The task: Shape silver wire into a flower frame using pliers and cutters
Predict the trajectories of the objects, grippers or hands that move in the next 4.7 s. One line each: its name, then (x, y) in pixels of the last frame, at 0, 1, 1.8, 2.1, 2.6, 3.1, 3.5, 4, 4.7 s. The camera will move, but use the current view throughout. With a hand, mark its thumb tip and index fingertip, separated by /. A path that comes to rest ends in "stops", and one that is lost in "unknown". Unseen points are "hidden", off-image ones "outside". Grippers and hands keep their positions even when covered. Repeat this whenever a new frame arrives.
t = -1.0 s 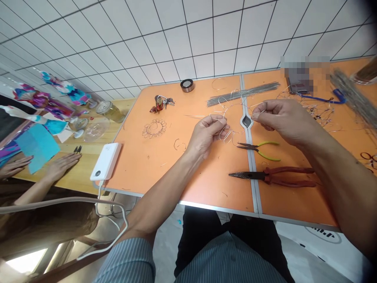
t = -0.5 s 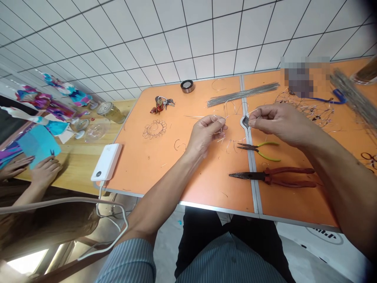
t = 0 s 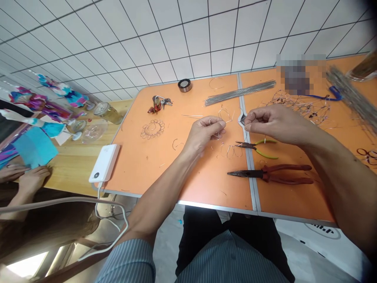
left hand: (230, 122)/(223, 126) (231, 123)/(224, 128) (229, 121)/(221, 127) (222, 116)/(216, 123) (229, 118)/(222, 124) (228, 127)/(225, 129) (228, 123)/(224, 127) (232, 122)/(224, 126) (227, 127)/(223, 131)
right hand: (241, 128)/(248, 131) (242, 127)/(247, 131) (243, 129)/(246, 127) (248, 121)/(252, 122) (245, 124)/(246, 129) (248, 126)/(247, 130) (251, 126)/(249, 131) stops

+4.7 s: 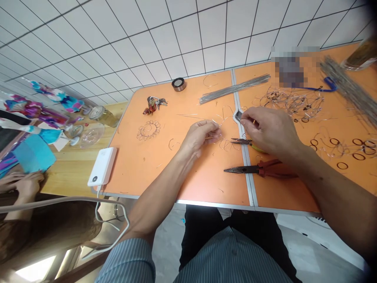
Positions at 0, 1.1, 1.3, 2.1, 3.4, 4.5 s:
left hand: (221, 124)/(217, 128) (217, 117)/(213, 121) (218, 117)/(214, 118) (220, 115)/(214, 120) (225, 117)/(216, 115) (227, 121)/(221, 128)
right hand: (247, 121)/(244, 127) (256, 115)/(252, 120) (256, 115)/(253, 119) (254, 115)/(253, 120) (249, 118)/(248, 122) (251, 118)/(249, 123)

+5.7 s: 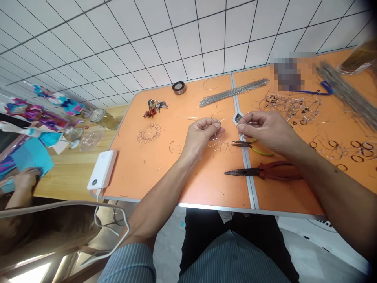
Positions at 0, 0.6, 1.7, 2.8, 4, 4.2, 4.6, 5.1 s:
looped silver wire: (223, 134) (223, 134) (226, 147) (223, 137) (224, 138) (224, 140) (223, 142) (225, 145)
left hand: (224, 122)/(219, 126) (226, 121)/(220, 125) (234, 135)/(227, 139) (227, 122)/(221, 128) (224, 119)/(221, 126) (227, 116)/(223, 127) (222, 120)/(219, 128) (229, 124)/(223, 136)
right hand: (235, 128)/(240, 130) (234, 132)/(238, 133) (237, 132)/(238, 131) (233, 118)/(239, 126) (233, 122)/(238, 128) (236, 122)/(241, 127) (233, 124)/(241, 129) (229, 125)/(235, 129)

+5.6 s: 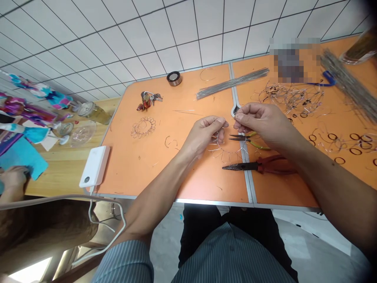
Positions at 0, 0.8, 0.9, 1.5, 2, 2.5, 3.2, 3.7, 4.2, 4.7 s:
looped silver wire: (225, 138) (222, 137) (223, 138) (224, 129) (224, 131) (224, 133) (225, 137) (223, 139) (223, 134) (223, 133)
left hand: (230, 114)/(226, 128) (234, 118)/(226, 128) (235, 118)/(226, 126) (227, 126)/(222, 128) (224, 123)/(218, 125) (226, 124)/(221, 125) (229, 117)/(218, 128) (223, 117)/(217, 127) (230, 113)/(217, 125) (223, 119)/(217, 124)
right hand: (230, 117)/(237, 121) (224, 128)/(234, 134) (227, 127)/(236, 133) (233, 120)/(241, 127) (229, 121)/(238, 126) (228, 123)/(235, 124) (231, 126)/(235, 127) (229, 127)/(233, 127) (231, 126)/(236, 127) (230, 123)/(238, 124)

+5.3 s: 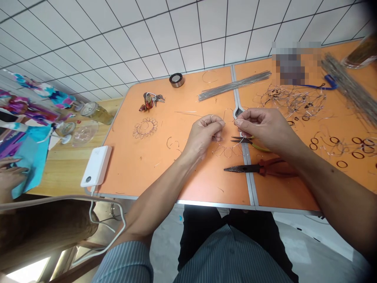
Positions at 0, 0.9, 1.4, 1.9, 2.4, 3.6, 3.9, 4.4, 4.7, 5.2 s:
left hand: (228, 123)/(221, 127) (230, 122)/(221, 128) (228, 123)/(222, 128) (230, 124)/(225, 130) (227, 125)/(222, 126) (229, 120)/(221, 124) (226, 116)/(218, 121) (224, 116)/(219, 125) (224, 111)/(220, 119) (225, 112)/(221, 120)
right hand: (230, 123)/(239, 129) (233, 125)/(237, 129) (228, 128)/(234, 128) (226, 129)/(234, 131) (235, 120)/(242, 123) (232, 130)/(232, 123) (236, 125)/(237, 124) (238, 125)/(237, 126) (240, 121)/(240, 123) (237, 122)/(238, 126)

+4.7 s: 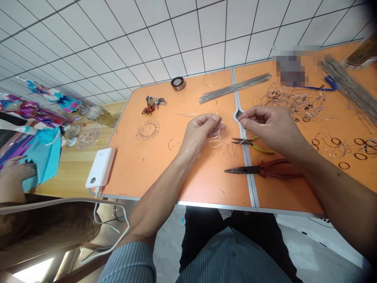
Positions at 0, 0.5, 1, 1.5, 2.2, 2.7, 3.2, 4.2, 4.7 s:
looped silver wire: (223, 135) (222, 135) (227, 137) (229, 137) (230, 137) (229, 136) (222, 133) (224, 131) (223, 128)
left hand: (223, 113)/(220, 121) (225, 114)/(222, 122) (231, 125)/(226, 128) (231, 128)/(225, 130) (232, 131)/(226, 133) (228, 128)/(224, 131) (220, 118)/(215, 121) (225, 116)/(220, 119) (222, 115)/(217, 116)
right hand: (239, 123)/(239, 125) (236, 124)/(238, 128) (236, 125)/(239, 130) (238, 126)/(239, 128) (236, 128)/(238, 130) (231, 129)/(237, 130) (233, 126)/(236, 125) (235, 121)/(241, 126) (238, 115)/(246, 122)

